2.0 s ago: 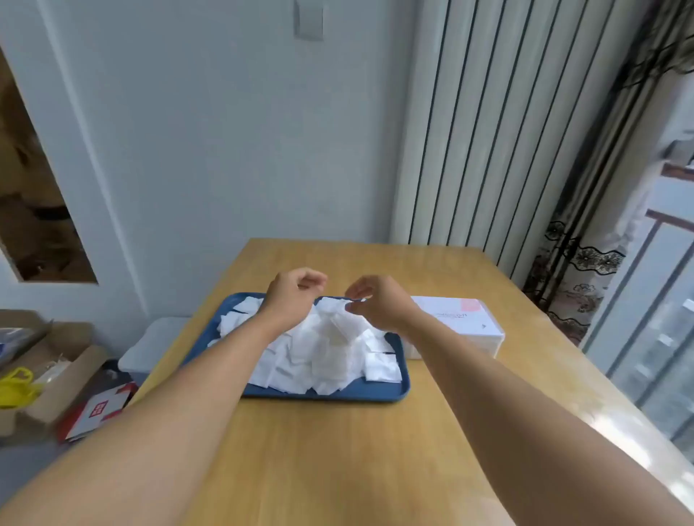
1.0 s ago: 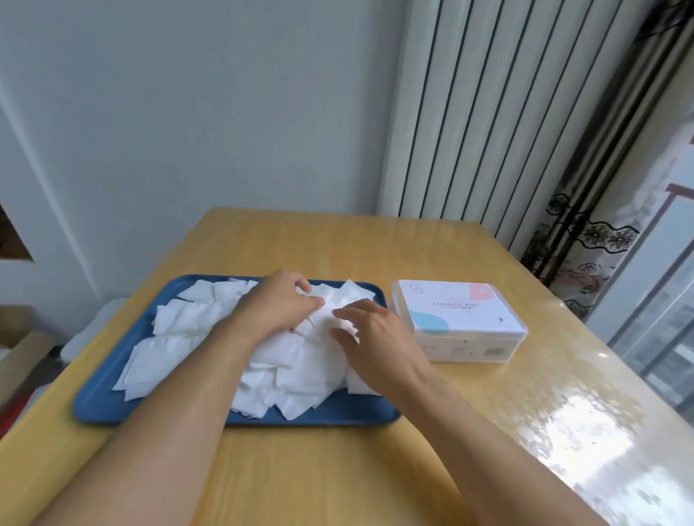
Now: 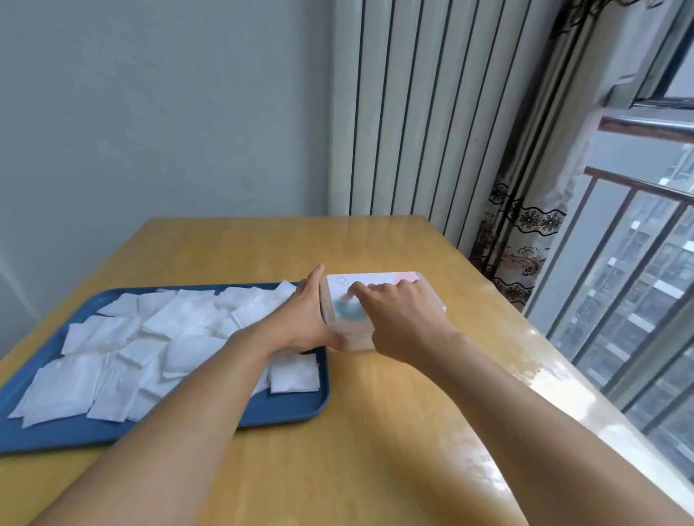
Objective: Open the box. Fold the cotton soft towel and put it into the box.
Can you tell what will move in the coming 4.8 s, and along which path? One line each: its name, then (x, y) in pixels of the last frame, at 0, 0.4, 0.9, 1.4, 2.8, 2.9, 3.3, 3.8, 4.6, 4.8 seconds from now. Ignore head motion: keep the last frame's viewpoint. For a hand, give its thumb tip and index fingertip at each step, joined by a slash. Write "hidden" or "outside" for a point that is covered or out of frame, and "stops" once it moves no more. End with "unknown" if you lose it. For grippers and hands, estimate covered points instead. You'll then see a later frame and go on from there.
clear plastic box with hinged lid: (380, 310) (381, 309) (375, 306) (378, 313) (382, 324) stops
small stack of white cotton pads: hidden hidden hidden hidden (246, 308) (246, 309) (259, 290) (296, 280) (309, 288) (296, 280)
left hand: (350, 350)/(320, 259) (352, 356)/(330, 261) (349, 357)/(338, 278) (335, 347)/(340, 306) (220, 302)/(239, 289) (221, 302)/(240, 294) (257, 266)/(256, 275) (281, 278)/(287, 274) (310, 286)/(312, 280) (292, 271)/(289, 278)
right hand: (383, 319)/(358, 290) (397, 244)/(383, 230) (379, 264)/(375, 214) (391, 283)/(370, 266) (250, 340)/(256, 307) (249, 342)/(253, 307) (259, 304)/(279, 282) (316, 272)/(315, 282) (317, 286)/(333, 273) (312, 294)/(331, 276)

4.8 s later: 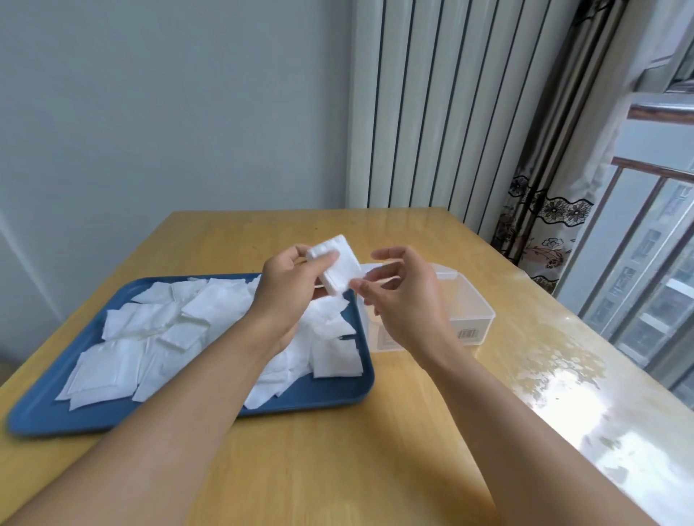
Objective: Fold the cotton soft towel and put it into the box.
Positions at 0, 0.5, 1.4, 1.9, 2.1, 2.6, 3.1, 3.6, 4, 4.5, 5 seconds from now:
small stack of white cotton pads: (337, 264) (302, 276) (316, 286) (313, 280) (324, 278) (334, 277) (335, 266) (263, 258) (248, 289) (270, 305) (285, 323)
white square cotton pad: (336, 358) (326, 363) (354, 278) (353, 271) (336, 281) hidden hidden hidden hidden hidden hidden
left hand: (332, 255)/(329, 262) (304, 272)/(310, 261) (345, 269)/(335, 253) (317, 255)/(324, 241) (315, 256)/(332, 241) (335, 259)/(346, 242) (348, 248)/(355, 259) (262, 250)/(273, 243) (244, 279)/(260, 274) (274, 287)/(296, 286) (285, 292)/(314, 299)
right hand: (354, 277)/(373, 259) (337, 353)/(314, 337) (350, 264)/(363, 266) (356, 271)/(356, 272) (338, 283)/(341, 282) (340, 276)/(350, 278) (342, 271)/(350, 280) (298, 337)/(293, 316) (262, 360)/(284, 348) (303, 311)/(303, 295) (299, 317)/(321, 301)

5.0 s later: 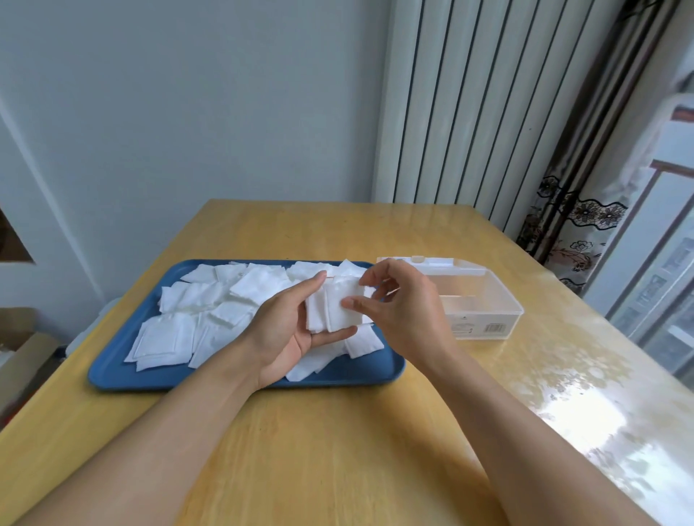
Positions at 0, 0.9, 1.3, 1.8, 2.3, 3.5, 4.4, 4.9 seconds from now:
small stack of white cotton pads: (327, 305) (320, 303) (322, 299) (329, 298) (338, 302) (417, 275) (401, 301) (402, 301)
left hand: (329, 277)/(353, 285) (315, 281)/(335, 287) (328, 278)/(342, 283) (312, 285)/(341, 286) (340, 314)/(360, 288) (330, 277)/(326, 270) (327, 282)/(325, 279) (280, 250)/(285, 248)
right hand: (341, 300)/(362, 287) (343, 294)/(359, 301) (344, 291)/(357, 292) (350, 290)/(360, 289) (344, 293)/(355, 281) (436, 273)/(436, 275) (401, 280)/(416, 309) (410, 249)/(403, 258)

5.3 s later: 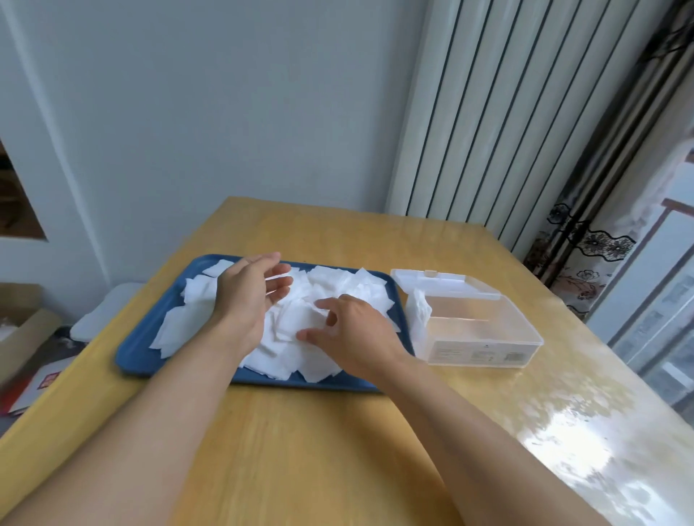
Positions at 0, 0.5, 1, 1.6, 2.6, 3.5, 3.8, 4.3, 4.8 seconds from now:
small stack of white cotton pads: (304, 320) (353, 277) (365, 287) (359, 296) (290, 281) (300, 289) (298, 290) (317, 294) (303, 291)
white square cotton pad: hidden hidden hidden hidden (332, 338) (344, 334) (352, 336) (353, 313) (349, 312)
left hand: (276, 260)/(278, 258) (329, 266)/(333, 269) (342, 278)/(355, 286) (331, 281)/(348, 282) (297, 276)/(293, 270) (302, 283)/(312, 273) (299, 287)/(311, 276) (349, 286)/(341, 287) (324, 285)/(324, 283)
right hand: (298, 331)/(315, 303) (340, 290)/(360, 291) (374, 286)/(380, 299) (370, 293)/(387, 287) (326, 346)/(333, 310) (334, 339)/(347, 313) (343, 329)/(357, 326) (348, 310)/(364, 305) (347, 304)/(352, 306)

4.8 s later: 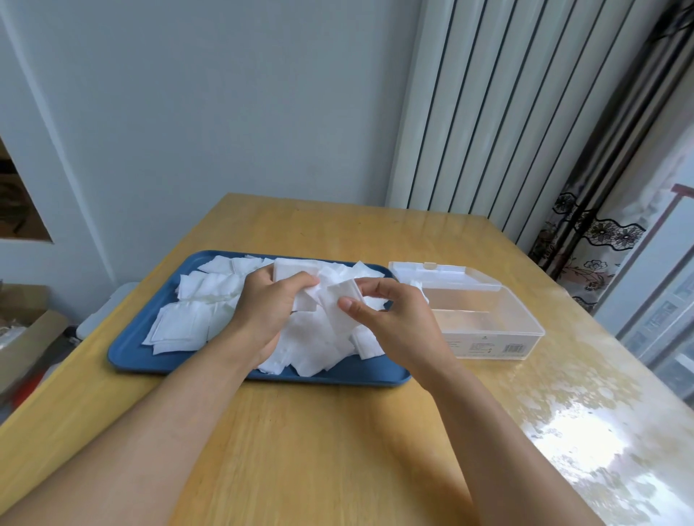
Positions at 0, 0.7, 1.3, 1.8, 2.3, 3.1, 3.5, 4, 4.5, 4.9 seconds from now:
small stack of white cotton pads: (296, 284) (317, 298) (335, 302) (343, 296) (362, 284) (467, 283) (426, 304) stops
left hand: (317, 278)/(317, 276) (333, 290)/(344, 285) (328, 281)/(351, 279) (343, 293)/(364, 279) (338, 324)/(349, 244) (337, 305)/(336, 256) (333, 300)/(332, 257) (333, 300)/(336, 260) (310, 279)/(315, 255) (289, 283)/(288, 263)
right hand: (340, 297)/(346, 299) (348, 303)/(354, 307) (344, 298)/(349, 295) (355, 292)/(368, 287) (369, 283)/(362, 289) (473, 274)/(471, 274) (442, 292)/(446, 317) (447, 306)/(436, 297) (455, 296)/(443, 278) (329, 275)/(322, 252)

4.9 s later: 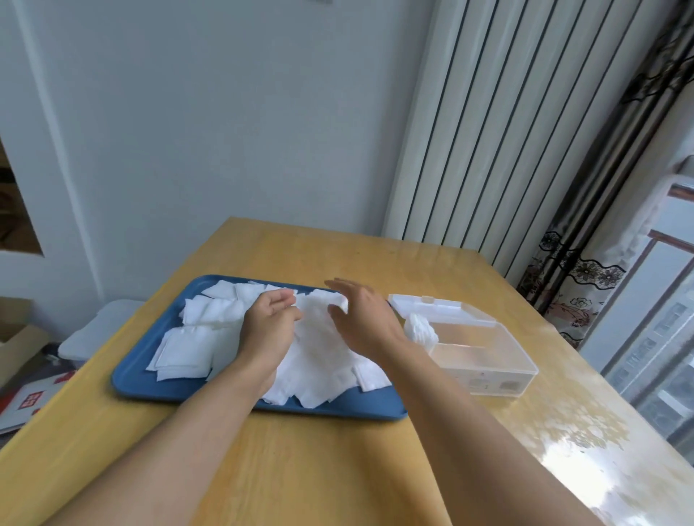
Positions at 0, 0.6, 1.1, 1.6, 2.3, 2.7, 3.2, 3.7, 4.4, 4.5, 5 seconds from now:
bunch of white cotton pads: (323, 317) (344, 297) (336, 318) (330, 339) (349, 319) (337, 321) (349, 313) (348, 311) (374, 300) (362, 316) (338, 329)
left hand: (293, 312)/(293, 292) (314, 295)/(307, 284) (320, 312)/(317, 297) (311, 318)/(311, 317) (298, 328)/(313, 295) (316, 321)/(319, 277) (339, 328)/(341, 304) (335, 320)/(345, 311) (329, 321)/(328, 316) (324, 321)/(320, 308) (322, 305)/(326, 306)
right hand: (333, 305)/(327, 282) (358, 292)/(351, 292) (346, 326)/(358, 299) (331, 341)/(342, 324) (358, 320)/(363, 312) (343, 325)/(353, 297) (363, 314)/(364, 299) (363, 310)/(356, 287) (374, 306)/(384, 305) (359, 322)/(370, 314) (330, 340)/(352, 329)

